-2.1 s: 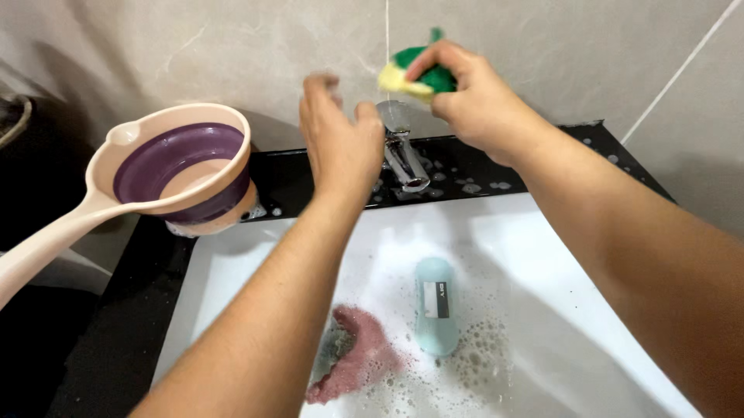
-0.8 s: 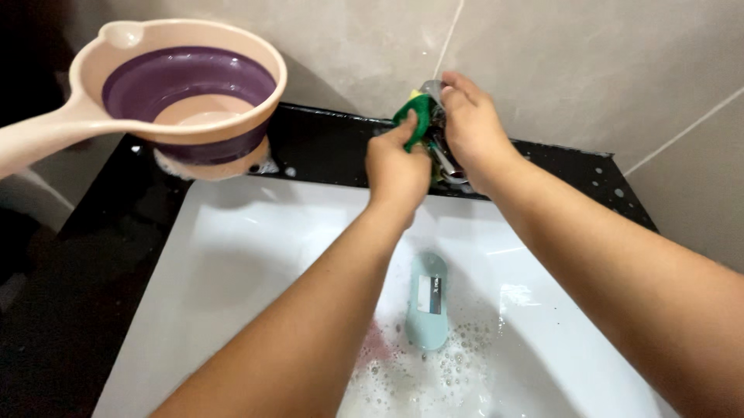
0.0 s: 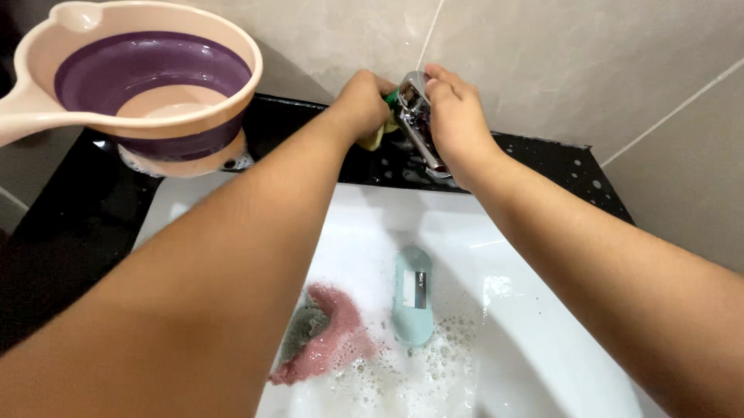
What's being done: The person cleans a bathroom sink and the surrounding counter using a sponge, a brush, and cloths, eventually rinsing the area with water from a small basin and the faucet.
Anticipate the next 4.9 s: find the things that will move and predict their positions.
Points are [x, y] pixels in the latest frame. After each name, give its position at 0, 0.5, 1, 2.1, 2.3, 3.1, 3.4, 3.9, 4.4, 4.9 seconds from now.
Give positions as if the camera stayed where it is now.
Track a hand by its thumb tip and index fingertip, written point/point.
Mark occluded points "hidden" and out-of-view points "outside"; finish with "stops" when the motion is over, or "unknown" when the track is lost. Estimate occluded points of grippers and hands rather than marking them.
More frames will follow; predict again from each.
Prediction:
yellow and green sponge: [381, 118] [406, 149] [443, 199] [436, 131] [520, 149] [620, 230] [716, 376] outside outside outside
left hand: [393, 118]/[409, 110] [414, 148]/[420, 136] [449, 146]/[395, 136] [453, 146]/[406, 133] [449, 150]/[405, 134] [450, 144]/[400, 130] [438, 138]/[415, 140] outside outside unknown
right hand: [433, 88]/[422, 75] [450, 163]/[425, 158] [447, 152]/[430, 151] [431, 172]/[431, 155] [514, 181]/[527, 187] [617, 255]/[633, 220] [709, 412]/[717, 365] outside outside outside

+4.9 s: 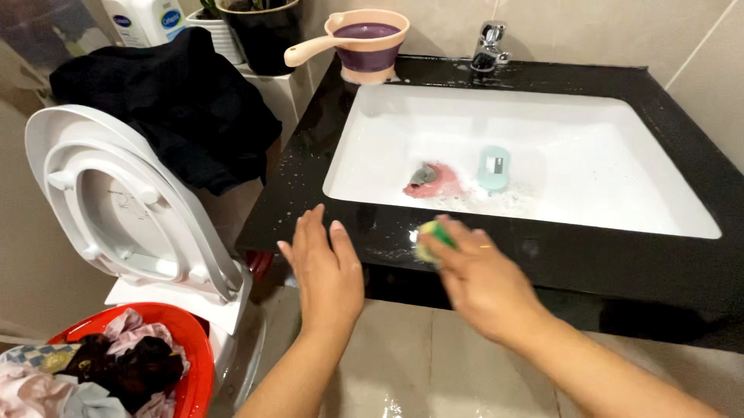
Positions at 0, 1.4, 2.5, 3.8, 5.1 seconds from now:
yellow and green sponge: [435, 240] hidden [296, 198] hidden [648, 324]
left hand: [334, 225]/[318, 207] [293, 87]/[284, 79] [283, 195]/[303, 210] [507, 279]/[528, 271] [656, 315]/[686, 281]
right hand: [448, 270]/[424, 230] [288, 121]/[286, 97] [335, 179]/[354, 164] [601, 337]/[588, 333] [629, 318]/[608, 288]

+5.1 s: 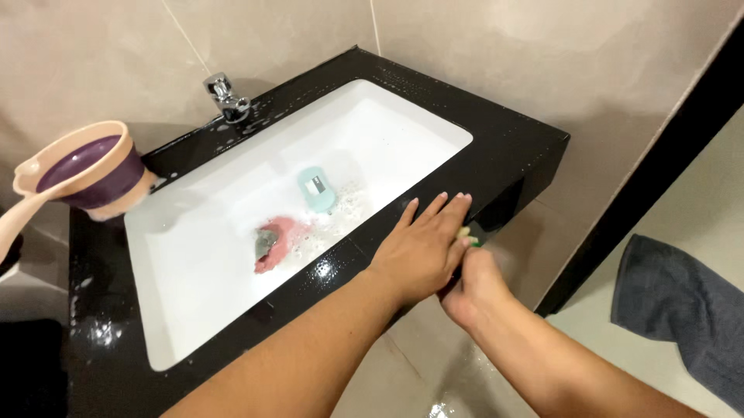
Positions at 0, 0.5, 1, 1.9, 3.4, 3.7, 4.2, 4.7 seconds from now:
yellow and green sponge: [470, 239] [508, 207] [554, 173] [437, 94] [310, 121] [327, 116] [274, 44] [311, 48]
left hand: [463, 240]/[461, 200] [464, 233]/[472, 195] [506, 127]/[500, 104] [430, 96]/[414, 81] [270, 170]/[258, 155] [278, 126]/[272, 110] [294, 123]/[290, 99] [299, 123]/[287, 95]
right hand: [458, 245]/[434, 233] [532, 195]/[528, 191] [551, 137]/[537, 152] [420, 86]/[415, 97] [290, 111]/[308, 127] [329, 104]/[322, 109] [291, 57]/[276, 41] [327, 36]/[331, 31]

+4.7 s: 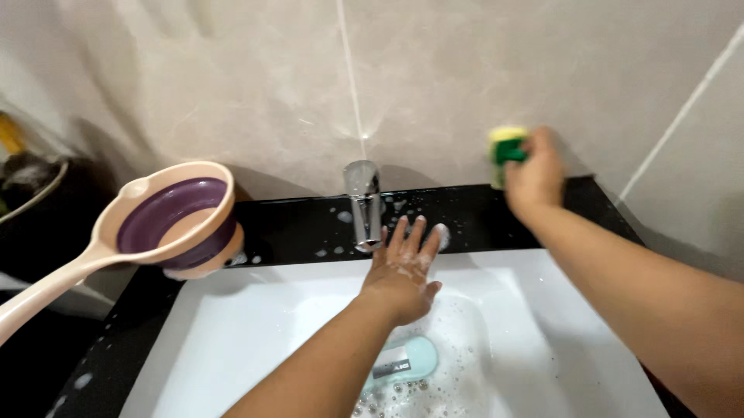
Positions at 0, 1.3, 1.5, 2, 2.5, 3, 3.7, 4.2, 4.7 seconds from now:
yellow and green sponge: [507, 154] [390, 139] [370, 136] [295, 141] [331, 155] [284, 130] [269, 181] [239, 202] hidden
peach and purple water dipper: [171, 218] [171, 218] [171, 218] [171, 218] [171, 218] [171, 218] [189, 205] [102, 299] [49, 284]
left hand: [436, 284]/[439, 228] [443, 266]/[454, 241] [438, 212]/[455, 202] [322, 115]/[303, 110] [323, 159]/[317, 139] [276, 124]/[263, 108] [125, 242]/[84, 260] outside outside
right hand: [542, 150]/[551, 145] [389, 31]/[362, 31] [384, 140]/[352, 135] [322, 144]/[324, 131] [348, 175]/[343, 169] [353, 177]/[355, 156] [269, 215]/[277, 197] [239, 229]/[237, 204] [147, 245]/[160, 232]

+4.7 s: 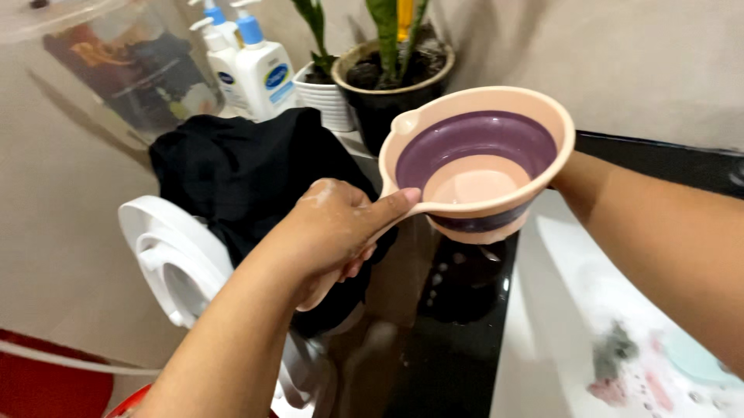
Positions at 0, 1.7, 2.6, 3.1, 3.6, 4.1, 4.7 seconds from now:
peach and purple water dipper: [477, 160] [480, 172] [472, 179] [567, 198] outside outside outside
left hand: [413, 193]/[366, 245] [429, 200]/[376, 238] [423, 210]/[373, 250] [508, 239]/[457, 281] [683, 397]/outside outside outside

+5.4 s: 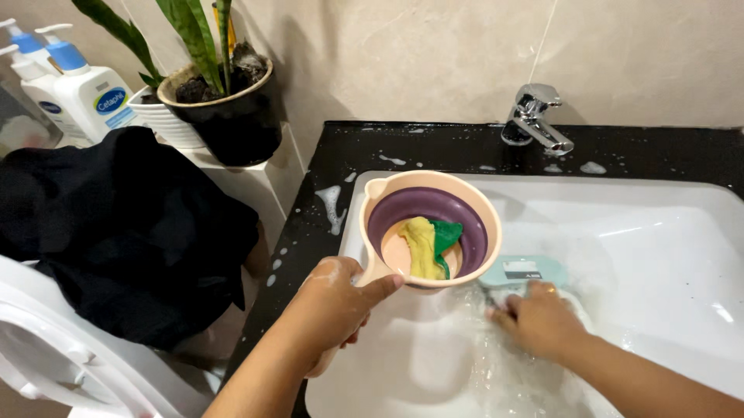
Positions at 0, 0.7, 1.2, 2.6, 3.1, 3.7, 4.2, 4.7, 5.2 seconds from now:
peach and purple water dipper: [429, 230] [463, 237] [484, 249] [427, 251] [435, 229] [502, 242] [395, 125] [379, 119] [376, 122]
light blue scrub brush: [522, 273] [522, 273] hidden [639, 307] outside [401, 115] stops
pink and gray scouring cloth: [497, 284] [592, 254] [622, 232] [425, 278] [425, 278] [425, 278] hidden hidden hidden
left hand: [401, 276]/[362, 280] [435, 288]/[390, 286] [454, 300]/[405, 288] [401, 302]/[359, 301] [405, 282]/[361, 286] [466, 291]/[423, 294] [371, 158]/[353, 179] [369, 147]/[330, 135] [471, 259]/[480, 237]
right hand: [503, 308]/[509, 318] [558, 206]/[551, 212] [599, 108]/[597, 156] [594, 312]/[634, 292] [733, 217]/outside [533, 209]/[541, 175] [604, 277]/[625, 262] [508, 296]/[498, 267] [517, 316]/[505, 295]

